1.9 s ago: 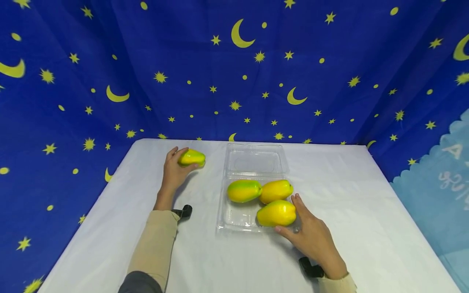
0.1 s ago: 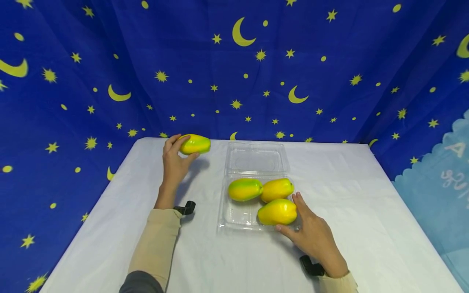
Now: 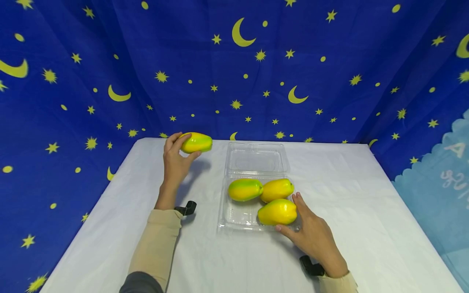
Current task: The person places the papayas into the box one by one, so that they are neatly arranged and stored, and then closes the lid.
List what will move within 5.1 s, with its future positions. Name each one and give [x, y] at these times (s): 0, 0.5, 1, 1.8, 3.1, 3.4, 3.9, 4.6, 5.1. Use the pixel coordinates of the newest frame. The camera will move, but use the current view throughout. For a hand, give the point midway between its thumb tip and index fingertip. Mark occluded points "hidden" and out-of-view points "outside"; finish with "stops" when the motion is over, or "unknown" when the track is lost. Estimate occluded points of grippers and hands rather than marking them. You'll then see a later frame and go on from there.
yellow-green papaya: [196, 143] [200, 138] [213, 143] [238, 179] [247, 206] stops
left hand: [193, 143] [197, 139] [211, 145] [234, 181] [245, 208] stops

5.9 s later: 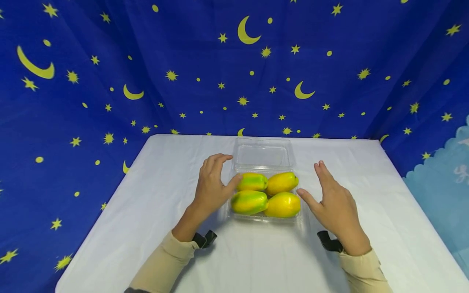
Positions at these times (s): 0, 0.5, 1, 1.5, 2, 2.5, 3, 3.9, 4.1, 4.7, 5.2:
clear plastic hinged box lid: [263, 154] [263, 154] [263, 154] [263, 154] [263, 154] [263, 154] [263, 149] [266, 141] [267, 141] [267, 145] [267, 149]
left hand: [236, 167] [230, 147] [228, 143] [233, 151] [232, 166] [234, 167] [234, 165] [234, 148] [233, 146] [229, 142] [228, 146]
right hand: [306, 178] [314, 155] [304, 156] [302, 162] [295, 168] [293, 169] [293, 165] [295, 155] [299, 153] [302, 151] [307, 153]

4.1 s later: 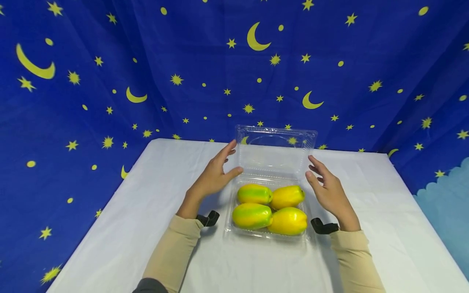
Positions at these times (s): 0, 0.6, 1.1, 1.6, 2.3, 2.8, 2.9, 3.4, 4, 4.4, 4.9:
clear plastic hinged box lid: [274, 151] [275, 155] [276, 160] [276, 170] [274, 192] [272, 199] [271, 199] [271, 204] stops
left hand: [238, 154] [235, 150] [233, 156] [229, 174] [225, 203] [225, 211] [226, 212] [229, 217] stops
right hand: [307, 164] [312, 163] [317, 166] [319, 183] [318, 210] [314, 225] [314, 226] [310, 227] stops

